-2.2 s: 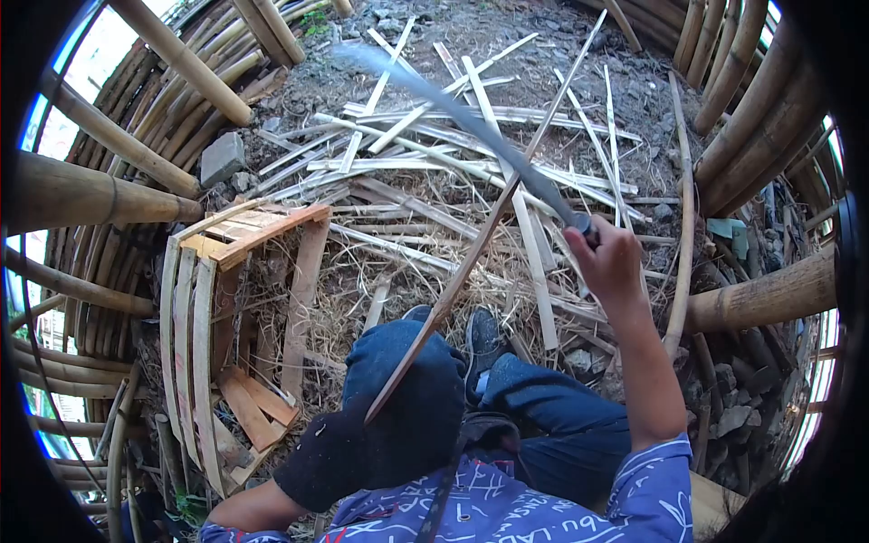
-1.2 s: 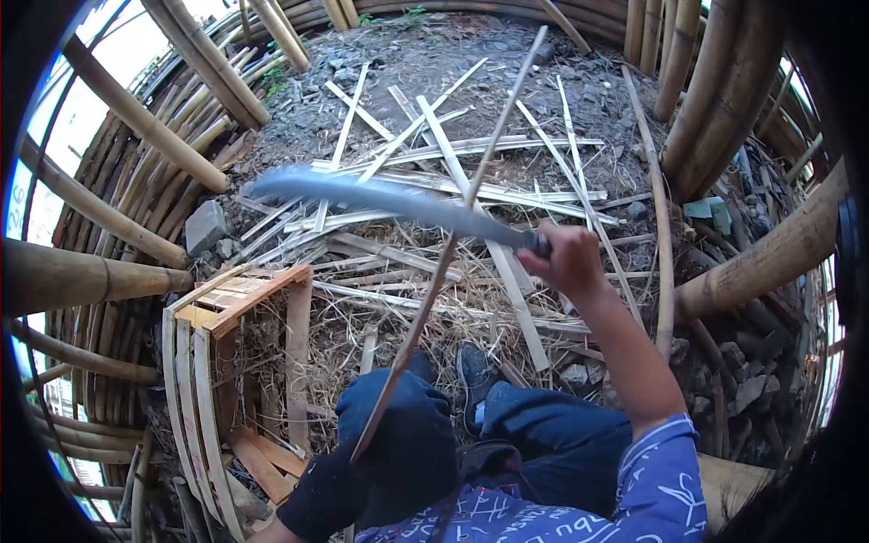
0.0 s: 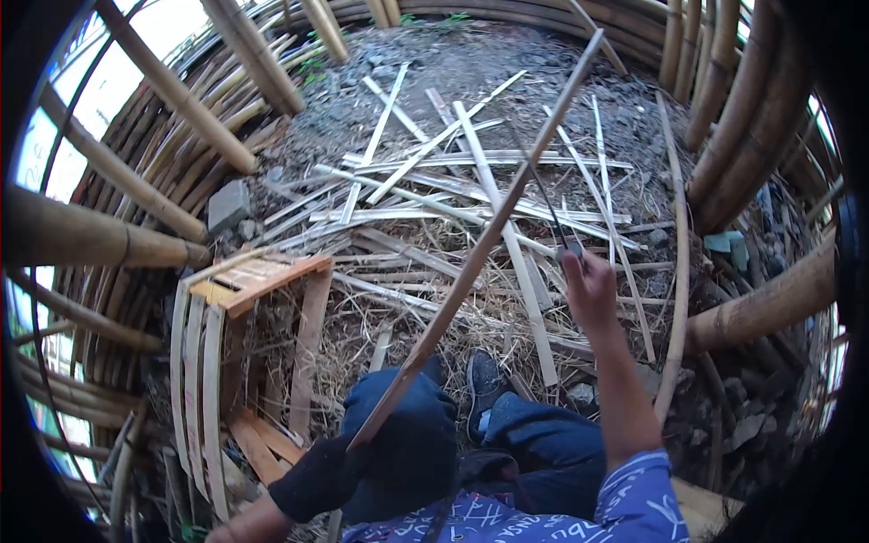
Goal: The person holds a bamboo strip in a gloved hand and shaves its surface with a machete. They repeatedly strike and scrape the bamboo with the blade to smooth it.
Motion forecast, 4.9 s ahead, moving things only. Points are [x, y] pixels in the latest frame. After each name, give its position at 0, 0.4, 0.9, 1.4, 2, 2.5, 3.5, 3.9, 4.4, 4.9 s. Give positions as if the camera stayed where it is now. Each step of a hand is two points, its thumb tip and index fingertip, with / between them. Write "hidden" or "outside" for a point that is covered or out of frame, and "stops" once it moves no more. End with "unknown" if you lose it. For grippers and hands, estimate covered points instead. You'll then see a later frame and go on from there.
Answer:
machete: [542, 194] [398, 273] [347, 325] [390, 320] [414, 278] [372, 347] [563, 154] [569, 200] [560, 232] [350, 315]
long bamboo strip: [489, 236] [530, 263] [537, 282] [511, 282] [500, 268] [526, 268] [522, 251] [509, 243] [476, 259] [494, 280]
left hand: [367, 447]/[367, 451] [394, 457]/[395, 450] [399, 468]/[403, 441] [407, 475]/[413, 442] [393, 457]/[403, 445] [401, 462]/[408, 445] [388, 465]/[390, 453] [387, 451]/[381, 461] [392, 434]/[384, 462] [404, 437]/[393, 473]
right hand: [561, 254]/[567, 277] [499, 405]/[524, 380] [487, 404]/[528, 377] [518, 370]/[556, 339] [522, 349]/[560, 331] [518, 365]/[553, 346] [593, 262]/[603, 278] [592, 275]/[604, 295] [584, 335]/[575, 354] [474, 383]/[515, 372]

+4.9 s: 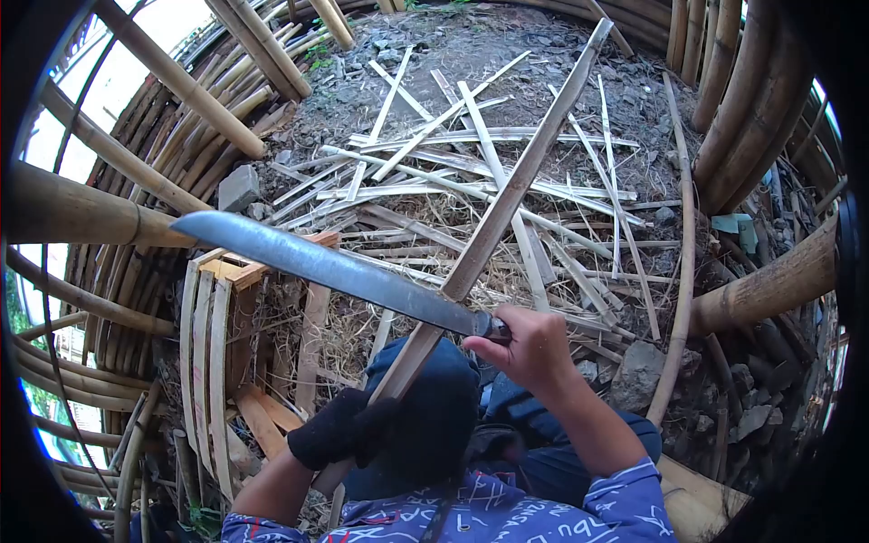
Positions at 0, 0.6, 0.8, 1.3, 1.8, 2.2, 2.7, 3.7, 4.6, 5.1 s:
machete: [342, 273] [370, 282] [381, 288] [384, 284] [382, 294] [381, 265] [426, 203] [428, 249] [320, 295] [387, 305]
long bamboo strip: [485, 240] [471, 250] [471, 257] [464, 254] [475, 242] [442, 249] [455, 253] [438, 249] [470, 263] [446, 275]
left hand: [393, 397]/[382, 435] [389, 400]/[374, 429] [387, 400]/[372, 430] [385, 400]/[370, 432] [381, 391]/[363, 422] [383, 388]/[366, 420] [380, 388]/[362, 423] [350, 409]/[350, 413] [376, 417]/[358, 403] [364, 420]/[346, 408]
right hand: [462, 341]/[507, 334] [481, 317]/[523, 300] [490, 316]/[527, 299] [488, 317]/[527, 303] [488, 316]/[526, 303] [483, 320]/[523, 309] [502, 296]/[533, 299] [487, 373]/[504, 364] [445, 368]/[477, 343] [484, 361]/[516, 329]

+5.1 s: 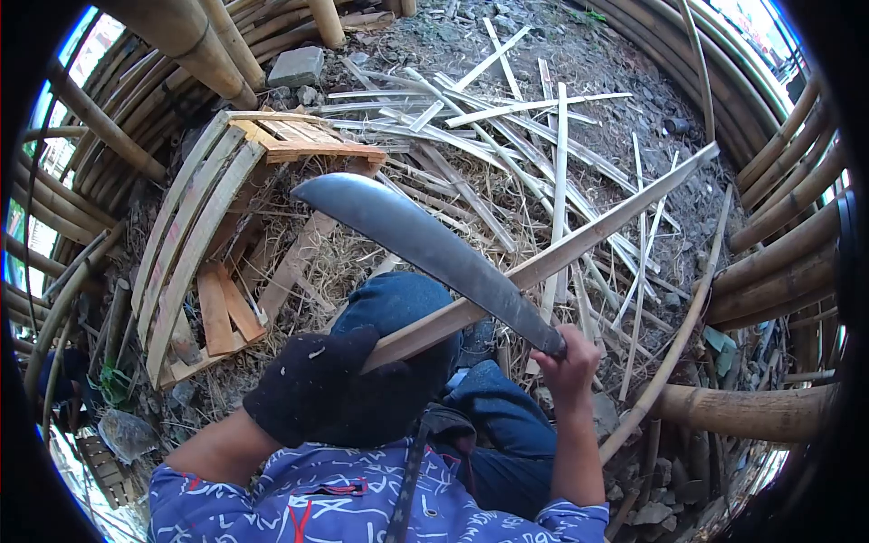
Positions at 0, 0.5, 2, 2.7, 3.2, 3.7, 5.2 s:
machete: [441, 254] [410, 224] [427, 248] [427, 235] [588, 251] [484, 169] [345, 223]
long bamboo strip: [550, 261] [551, 255] [532, 228] [484, 189] [458, 186] [493, 184] [499, 194]
left hand: [390, 372]/[370, 349] [394, 365]/[371, 343] [378, 351]/[357, 331] [355, 345]/[348, 316] [350, 338]/[336, 308] [356, 340]/[343, 313] [362, 341]/[356, 317]
right hand: [519, 353]/[550, 336] [509, 347]/[536, 331] [516, 333]/[545, 329] [500, 324]/[529, 319] [552, 299]/[555, 318] [486, 336]/[500, 328] [497, 301]/[506, 299]

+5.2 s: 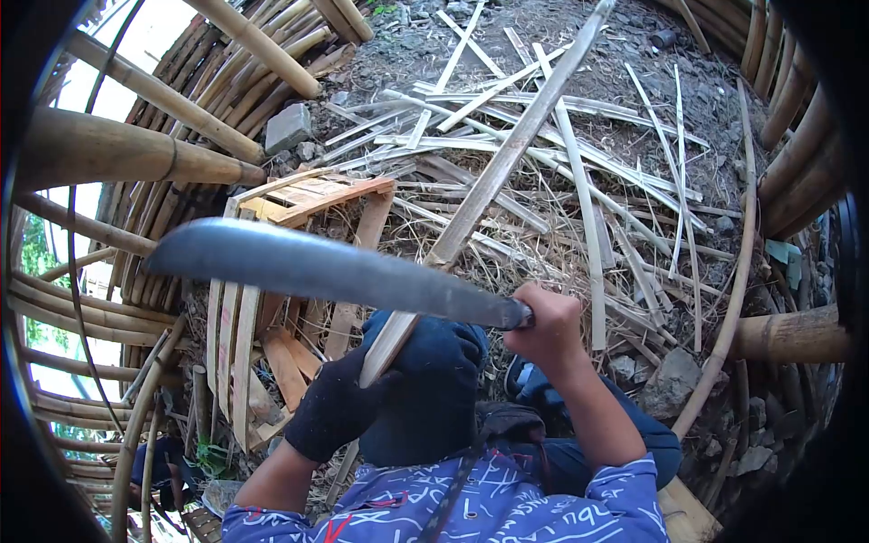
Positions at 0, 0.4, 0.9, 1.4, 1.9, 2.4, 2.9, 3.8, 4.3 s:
machete: [346, 274] [470, 164] [437, 171] [354, 240] [396, 240] [530, 136] [548, 130] [445, 167] [358, 261]
long bamboo strip: [482, 193] [460, 197] [453, 210] [475, 216] [479, 219] [473, 213] [479, 207] [476, 238] [501, 227]
left hand: [391, 375]/[383, 354] [395, 377]/[378, 356] [391, 376]/[378, 361] [409, 380]/[388, 359] [407, 381]/[384, 359] [409, 382]/[383, 361] [408, 380]/[382, 360] [413, 393]/[384, 376] [410, 394]/[388, 379]
right hand: [516, 300]/[523, 296] [555, 244]/[559, 243] [549, 248]/[550, 245] [518, 277]/[527, 270] [549, 270]/[556, 275] [580, 245]/[585, 248] [595, 244]/[594, 240] [570, 251]/[577, 247] [526, 292]/[527, 286]

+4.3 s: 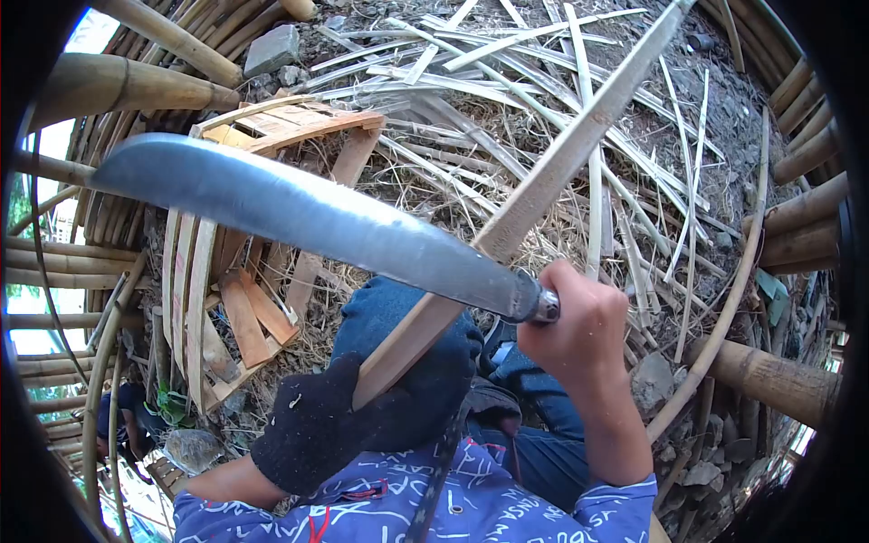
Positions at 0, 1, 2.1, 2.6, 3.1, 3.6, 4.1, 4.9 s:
machete: [333, 221] [595, 100] [378, 211] [582, 101] [398, 168] [425, 199] [653, 125] [608, 251]
long bamboo strip: [527, 204] [494, 195] [543, 182] [523, 183] [541, 173] [539, 181] [527, 185] [549, 164]
left hand: [388, 400]/[361, 377] [383, 406]/[359, 372] [381, 417]/[351, 364] [373, 418]/[347, 366] [372, 401]/[339, 375] [374, 404]/[337, 380] [377, 411]/[340, 370] [363, 411]/[349, 389]
right hand: [545, 293]/[550, 286] [628, 205]/[631, 206] [526, 299]/[579, 281] [609, 233]/[625, 248] [543, 312]/[577, 302] [563, 285]/[610, 272] [657, 240]/[651, 259] [597, 341]/[588, 331]

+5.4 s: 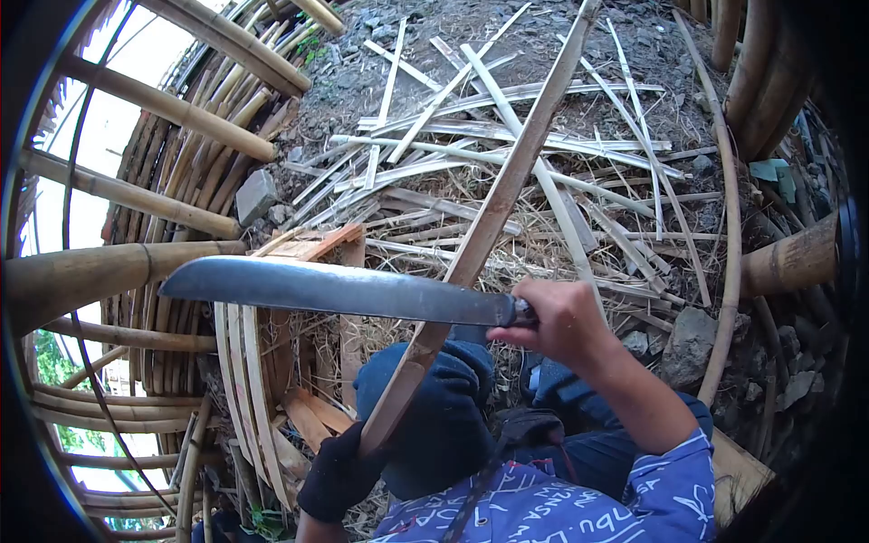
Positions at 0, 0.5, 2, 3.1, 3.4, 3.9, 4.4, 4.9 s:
machete: [350, 292] [373, 294] [637, 218] [636, 230] [618, 211] [536, 171] [527, 107] [419, 274]
long bamboo strip: [489, 224] [496, 239] [467, 225] [483, 241] [474, 241] [487, 226] [473, 193] [435, 218]
left hand: [391, 446]/[377, 425] [389, 448]/[368, 433] [391, 439]/[389, 443] [394, 444]/[381, 439] [390, 448]/[374, 440] [367, 438]/[366, 443] [337, 442]/[335, 450] [331, 428]/[340, 449]
right hand: [488, 335]/[526, 305] [511, 319]/[544, 286] [630, 287]/[608, 312] [598, 329]/[603, 319] [592, 348]/[595, 329] [555, 343]/[561, 329] [527, 299]/[525, 286] [436, 352]/[459, 321]

